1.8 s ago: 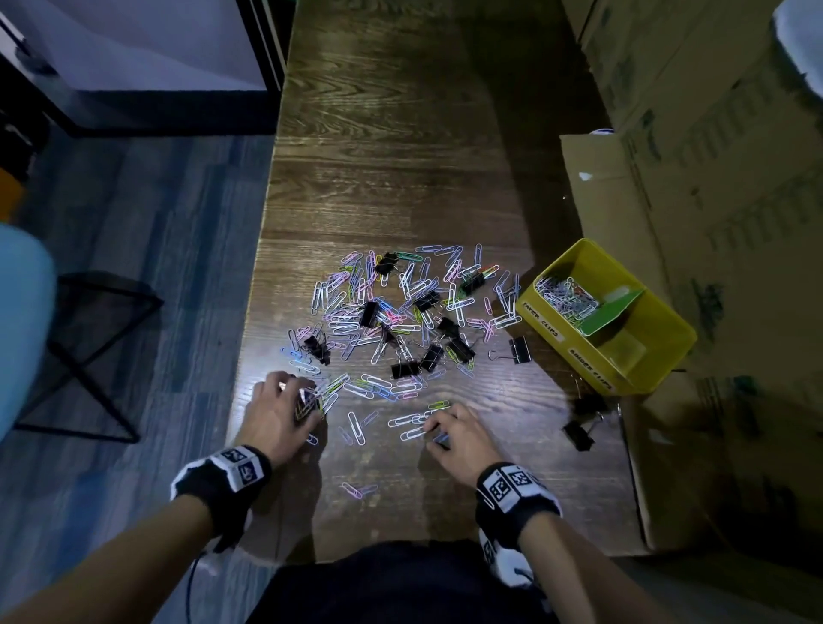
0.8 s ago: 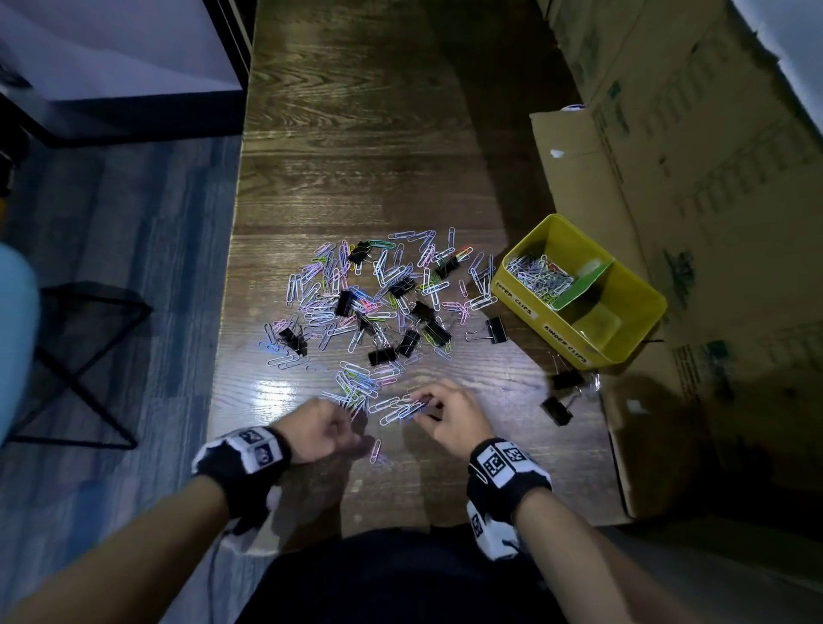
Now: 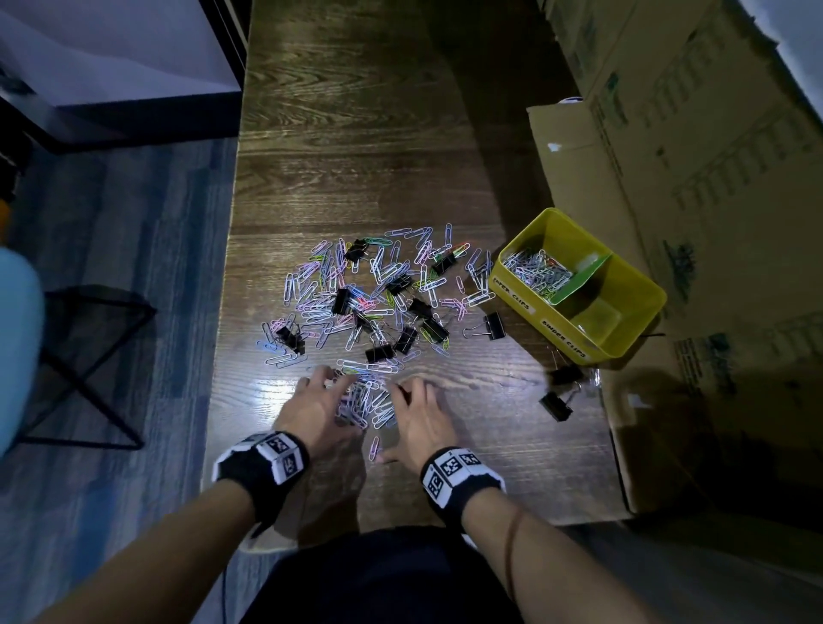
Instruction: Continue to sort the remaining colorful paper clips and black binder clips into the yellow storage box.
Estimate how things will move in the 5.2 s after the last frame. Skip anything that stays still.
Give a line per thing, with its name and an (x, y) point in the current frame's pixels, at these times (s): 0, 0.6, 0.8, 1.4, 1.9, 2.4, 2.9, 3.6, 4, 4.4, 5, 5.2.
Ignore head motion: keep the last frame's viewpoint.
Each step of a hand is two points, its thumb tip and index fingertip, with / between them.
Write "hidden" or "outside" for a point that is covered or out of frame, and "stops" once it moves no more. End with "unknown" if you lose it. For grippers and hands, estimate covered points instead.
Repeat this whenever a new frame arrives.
bunch of colorful paper clips: (365, 401) (375, 403) (375, 399) (459, 345) (554, 263) (529, 269) hidden hidden hidden hidden hidden hidden
small bunch of pastel paper clips: hidden hidden hidden (393, 401) (393, 401) (393, 401) (393, 401) (383, 399) (393, 397) (395, 396) (409, 389) (423, 376)
left hand: (358, 429)/(355, 378) (364, 411)/(371, 398) (356, 409)/(364, 393) (449, 295)/(454, 274) (533, 256)/(542, 250) (420, 320)/(425, 323) (372, 367)/(396, 352) (367, 431)/(366, 377) (372, 432)/(381, 422) (366, 426)/(368, 415) (380, 400)/(382, 387) (378, 393)/(378, 383)
right hand: (374, 456)/(391, 377) (420, 418)/(412, 407) (414, 406)/(409, 403) (474, 363)/(476, 344) (571, 274)/(576, 259) (535, 276)/(542, 253) (506, 296)/(494, 284) (392, 436)/(408, 372) (411, 413)/(402, 391) (428, 412)/(419, 403) (414, 398)/(414, 389) (420, 388)/(424, 377)

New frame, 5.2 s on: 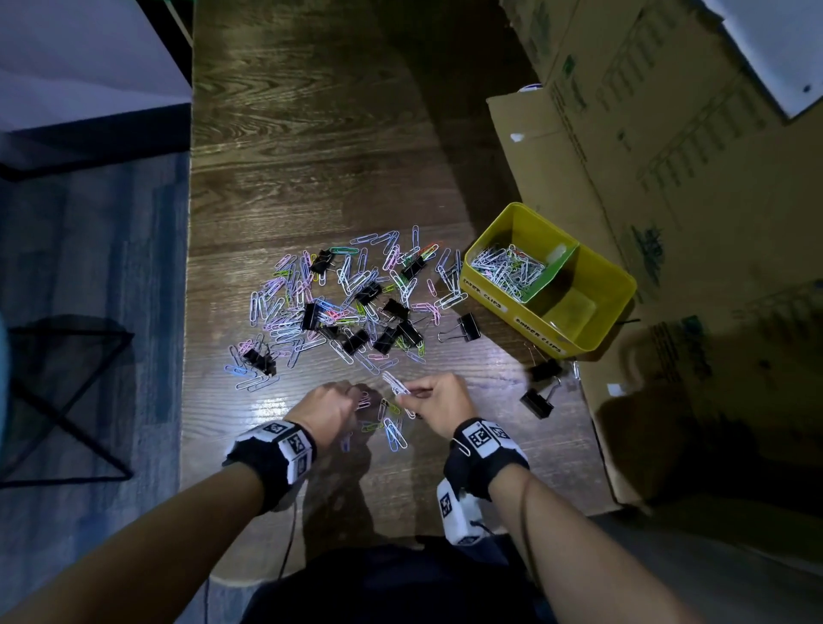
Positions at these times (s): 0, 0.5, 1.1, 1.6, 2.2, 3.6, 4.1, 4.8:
small bunch of pastel paper clips: (397, 387) (483, 303) (517, 238) hidden hidden hidden hidden hidden
small bunch of blue, green and pink paper clips: hidden (385, 423) (385, 423) (385, 423) (371, 419) (375, 416) (367, 418) (356, 421)
left hand: (354, 408)/(354, 397) (411, 318)/(413, 315) (489, 251)/(496, 254) (329, 393)/(341, 386) (347, 446)/(363, 393) (353, 448)/(361, 418) (347, 445)/(348, 441) (339, 428)/(347, 423)
right hand: (396, 399)/(401, 386) (475, 318)/(482, 304) (520, 243)/(523, 238) (422, 366)/(416, 344) (381, 446)/(382, 399) (391, 420)/(386, 414) (388, 421)/(383, 412) (401, 422)/(386, 418)

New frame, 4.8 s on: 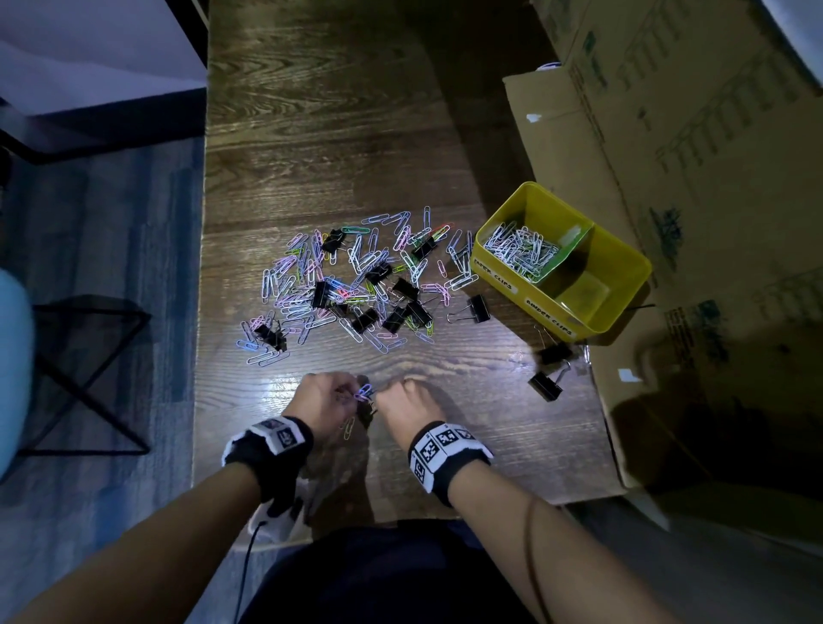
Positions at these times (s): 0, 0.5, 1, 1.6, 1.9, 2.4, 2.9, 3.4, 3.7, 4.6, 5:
small bunch of blue, green and pink paper clips: (364, 396) (378, 411) (378, 411) (381, 407) (378, 404) (371, 403) (404, 404) (423, 412) (381, 403) (382, 399) (422, 368)
left hand: (348, 404)/(356, 399) (329, 400)/(336, 383) (323, 353)/(328, 380) (356, 426)/(338, 415) (354, 424)/(350, 423) (349, 428)/(341, 427) (339, 391)/(342, 402) (376, 419)/(373, 406) (366, 418)/(362, 395) (368, 408)/(364, 408) (370, 398)/(361, 398)
right hand: (408, 399)/(394, 396) (404, 392)/(395, 384) (424, 382)/(419, 374) (384, 419)/(397, 398) (396, 410)/(392, 408) (394, 400)/(392, 390) (406, 401)/(396, 394) (408, 390)/(412, 397) (375, 418)/(386, 392) (381, 412)/(390, 402) (401, 380)/(413, 384)

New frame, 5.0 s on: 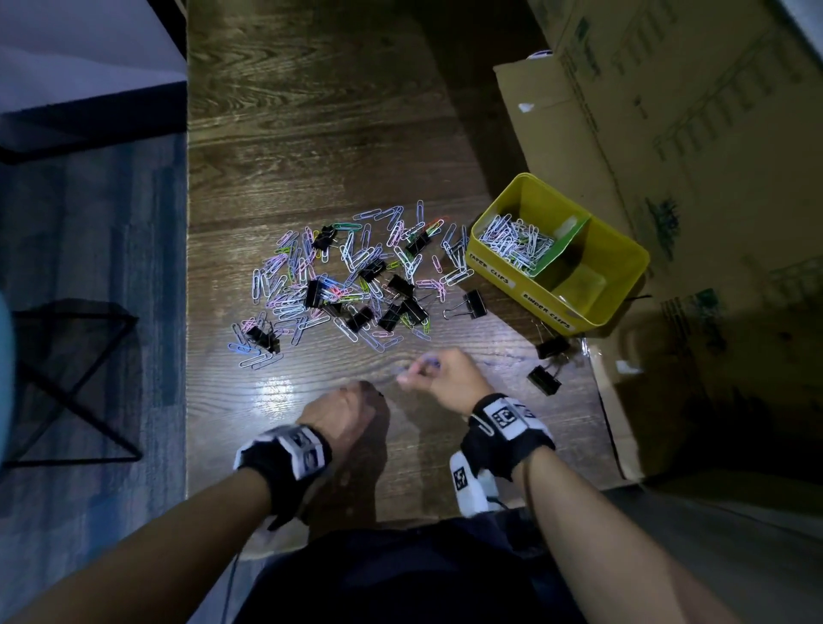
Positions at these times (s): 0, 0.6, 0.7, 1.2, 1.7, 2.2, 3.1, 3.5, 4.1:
black binder clip: (264, 338) hidden hidden hidden (260, 341) (242, 248) (245, 236) stops
small bunch of blue, green and pink paper clips: (419, 368) (540, 215) (531, 218) hidden hidden hidden hidden hidden hidden
large tangled bunch of paper clips: hidden hidden hidden hidden (281, 295) (281, 295) (286, 340) (298, 365) (318, 355)
left hand: (367, 400)/(358, 400) (532, 194)/(533, 199) (538, 199)/(540, 206) (384, 229)/(387, 234) (273, 358)/(261, 334) (244, 256)/(242, 238) (263, 316)/(250, 285) (288, 357)/(294, 324) (317, 371)/(306, 333)
right hand: (398, 380)/(410, 384) (535, 208)/(534, 220) (536, 210)/(526, 217) (457, 230)/(453, 215) (341, 334)/(317, 303) (327, 326)/(305, 294) (304, 324)/(289, 283) (311, 371)/(300, 332) (317, 397)/(324, 329)

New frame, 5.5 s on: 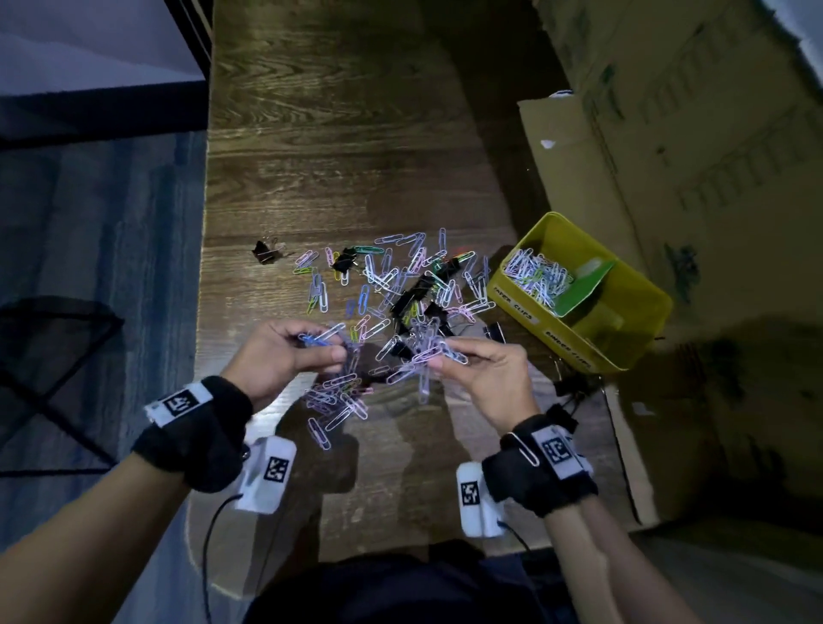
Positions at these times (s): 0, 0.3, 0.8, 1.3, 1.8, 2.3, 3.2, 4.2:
large tangled bunch of paper clips: (427, 352) (547, 298) (574, 246) (529, 267) hidden hidden hidden hidden
bunch of pink and white paper clips: (334, 405) (334, 405) (334, 405) (334, 405) (334, 405) (343, 384) (356, 392) (556, 257)
left hand: (341, 358)/(344, 346) (496, 288)/(497, 273) (552, 263)/(552, 259) (393, 309)/(397, 311) (316, 452)/(313, 459) (342, 419)/(344, 345) (335, 404)/(340, 397) (529, 274)/(530, 259)
right hand: (429, 365)/(438, 341) (550, 303)/(550, 285) (582, 249)/(593, 237) (528, 270)/(541, 249) (398, 427)/(396, 425) (352, 421)/(364, 355) (394, 395)/(384, 393) (545, 277)/(553, 272)

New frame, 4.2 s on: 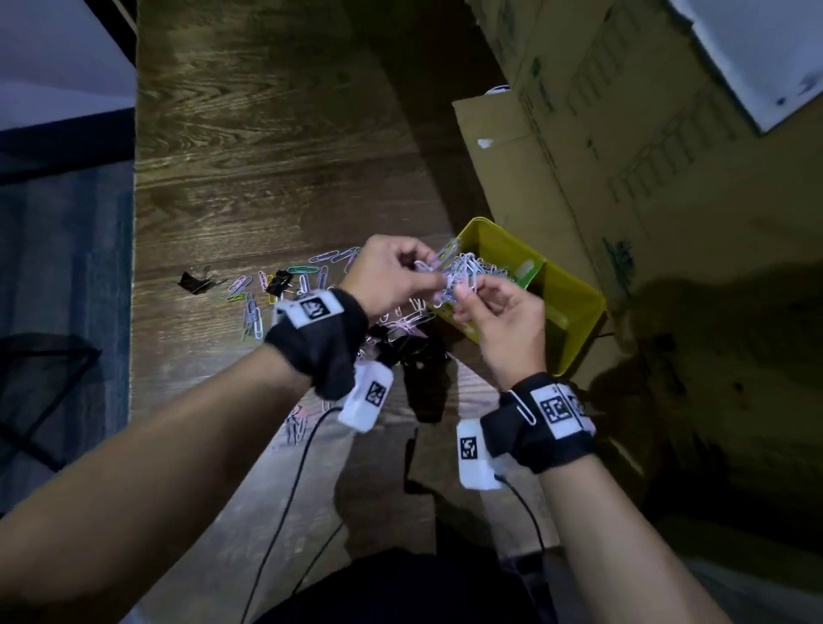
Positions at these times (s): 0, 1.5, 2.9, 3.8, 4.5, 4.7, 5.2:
bunch of multicolored paper clips: hidden (280, 423) (280, 423) (292, 415) (284, 418) (289, 413) (297, 420)
left hand: (442, 288)/(435, 276) (268, 327)/(258, 290) (284, 377)/(293, 348) (280, 412)/(276, 367) (272, 421)/(260, 375) (296, 426)/(273, 375) (292, 427)/(292, 414)
right hand: (456, 291)/(460, 287) (347, 401)/(333, 359) (356, 432)/(359, 418) (328, 430)/(320, 378) (301, 450)/(308, 387) (295, 445)/(305, 374) (318, 417)/(314, 410)

